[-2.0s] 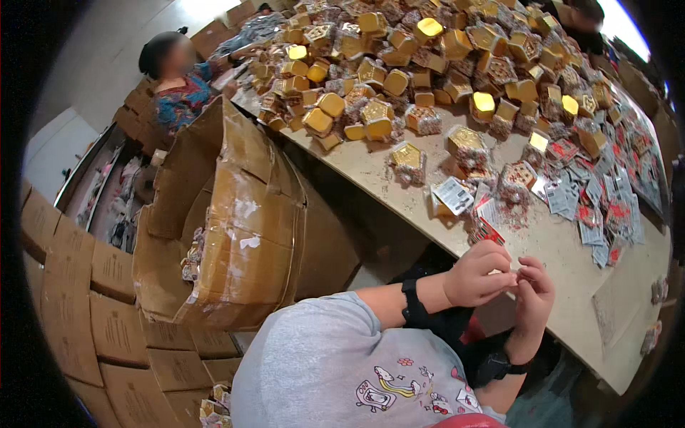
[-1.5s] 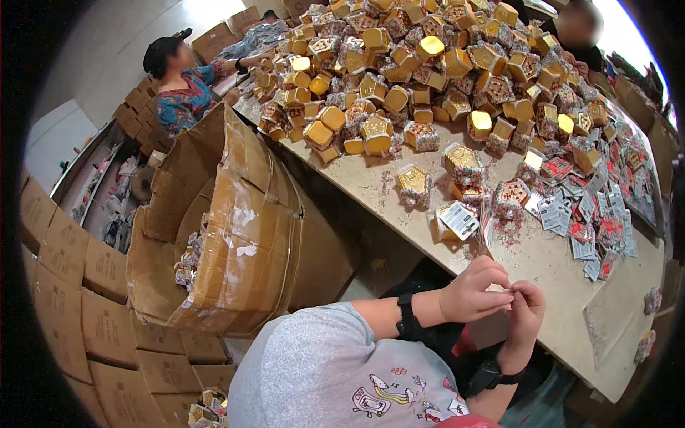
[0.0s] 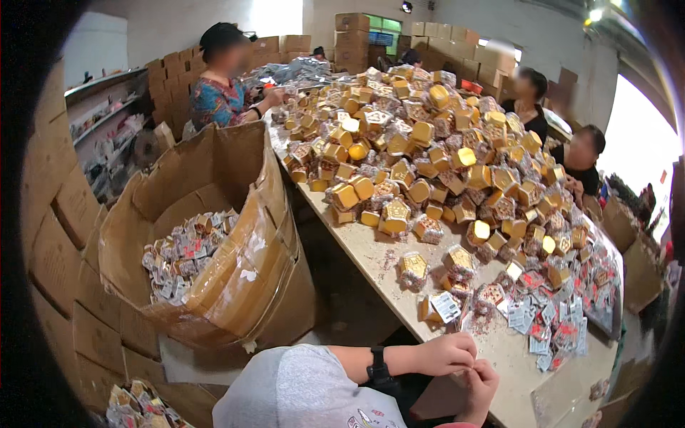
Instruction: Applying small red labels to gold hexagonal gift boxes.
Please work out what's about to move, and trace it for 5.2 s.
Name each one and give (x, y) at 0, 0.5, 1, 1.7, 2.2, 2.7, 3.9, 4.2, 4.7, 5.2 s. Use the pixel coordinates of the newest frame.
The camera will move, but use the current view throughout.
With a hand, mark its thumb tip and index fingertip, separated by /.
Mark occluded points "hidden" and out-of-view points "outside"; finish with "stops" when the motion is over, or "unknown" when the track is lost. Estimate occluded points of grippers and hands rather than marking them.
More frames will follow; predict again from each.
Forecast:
gold gingerbread house ornament: (395, 216) (395, 216) (395, 216) (395, 216) (395, 216) (395, 216) (395, 216) (395, 216) (393, 209) (391, 296)
red and white hang tag: hidden hidden hidden (465, 340) (456, 332) (449, 340) (450, 338) (451, 343) (449, 343) (444, 336)
left hand: (468, 368)/(468, 365) (463, 363)/(464, 359) (467, 357)/(465, 355) (453, 357)/(455, 354) (449, 359)/(451, 357) (443, 359)/(448, 357) (446, 358)/(449, 356) (448, 355)/(451, 351) (395, 226)/(399, 200) (381, 274)/(405, 279)
right hand: (468, 370)/(466, 372) (470, 366)/(467, 368) (474, 358)/(469, 360) (467, 366)/(470, 356) (454, 363)/(448, 364) (450, 370)/(455, 357) (451, 364)/(452, 363) (456, 364)/(455, 364) (459, 360)/(456, 361) (457, 348)/(457, 348)

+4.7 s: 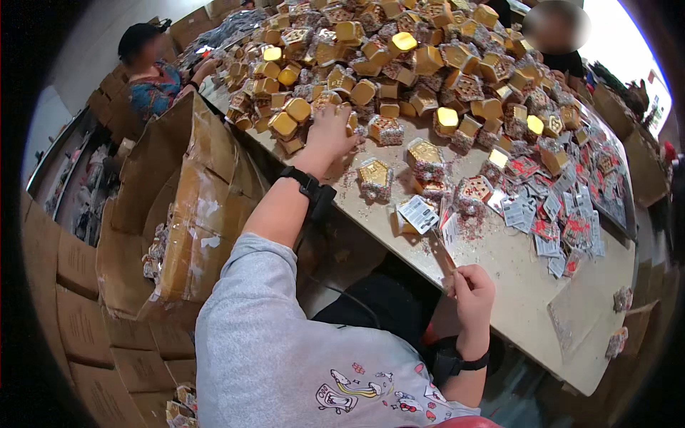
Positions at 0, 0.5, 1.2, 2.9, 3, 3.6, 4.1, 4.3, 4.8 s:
gold gingerbread house ornament: (342, 120) (353, 215) (377, 249) (385, 260) (385, 260) (466, 227) (453, 176) (430, 101) hidden
red and white hang tag: (442, 255) (432, 249) (424, 241) (423, 250) (424, 250) (444, 238) (439, 113) (390, 30) hidden
bunch of tagged gingerbread house ornaments: (425, 190) (425, 190) (425, 190) (425, 190) (425, 190) (429, 185) (406, 156) (373, 97) (135, 161)
left hand: (350, 137)/(346, 108) (331, 195)/(365, 192) (354, 214)/(396, 227) (365, 221)/(400, 239) (366, 221)/(401, 239) (426, 229)/(444, 199) (398, 93)/(406, 84) (340, 21)/(350, 10) (92, 147)/(79, 145)
right hand: (455, 275)/(452, 277) (444, 263)/(446, 262) (428, 270)/(425, 267) (421, 284)/(422, 278) (423, 283)/(424, 277) (480, 275)/(481, 274) (477, 277)/(478, 276) (479, 281)/(479, 278) (471, 283)/(472, 282)

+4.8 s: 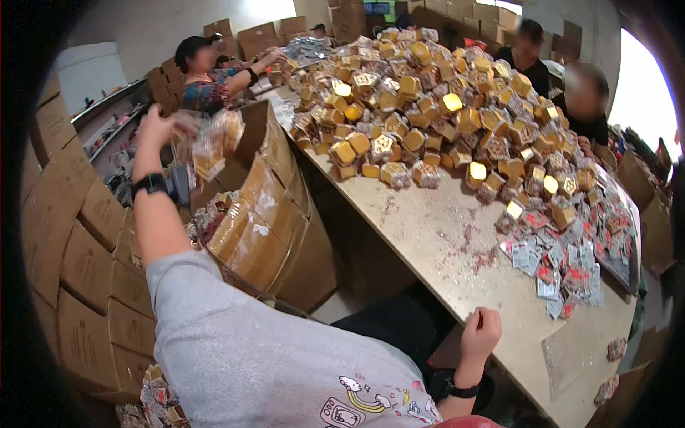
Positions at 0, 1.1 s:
left hand: (174, 112)/(159, 104) (476, 102)/(486, 85)
right hand: (477, 313)/(478, 313) (476, 381)/(476, 381)

